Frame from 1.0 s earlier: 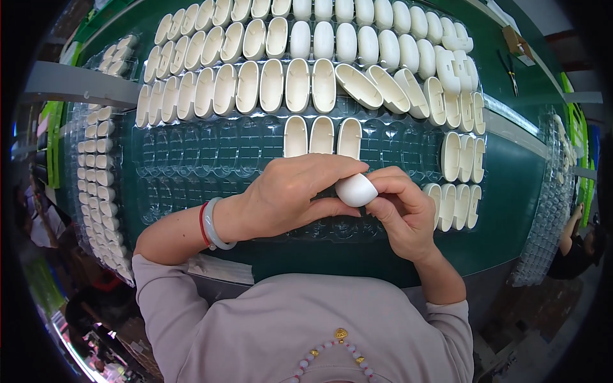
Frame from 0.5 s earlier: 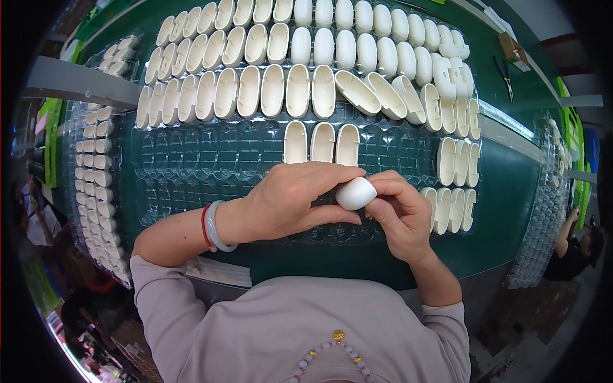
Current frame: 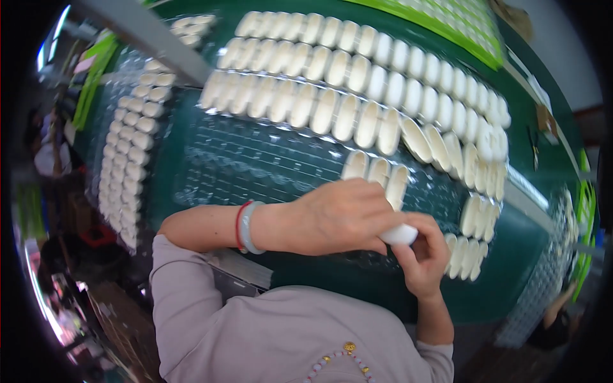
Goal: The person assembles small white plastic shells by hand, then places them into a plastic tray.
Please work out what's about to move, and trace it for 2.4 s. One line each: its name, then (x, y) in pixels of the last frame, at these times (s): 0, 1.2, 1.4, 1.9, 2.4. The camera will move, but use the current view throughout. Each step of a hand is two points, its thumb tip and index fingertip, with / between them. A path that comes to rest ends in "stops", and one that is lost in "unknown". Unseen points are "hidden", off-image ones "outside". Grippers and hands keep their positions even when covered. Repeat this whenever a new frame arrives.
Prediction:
white plastic shell: hidden (326, 220) (326, 220) (360, 239) (406, 235)
left hand: (379, 243)/(397, 221) (126, 93)/(127, 87) (237, 165)/(220, 161) (358, 230)/(373, 225) (394, 240)/(411, 223)
right hand: (392, 247)/(404, 224) (376, 244)/(377, 233) (376, 248)/(377, 237) (372, 259)/(401, 211) (381, 246)/(413, 211)

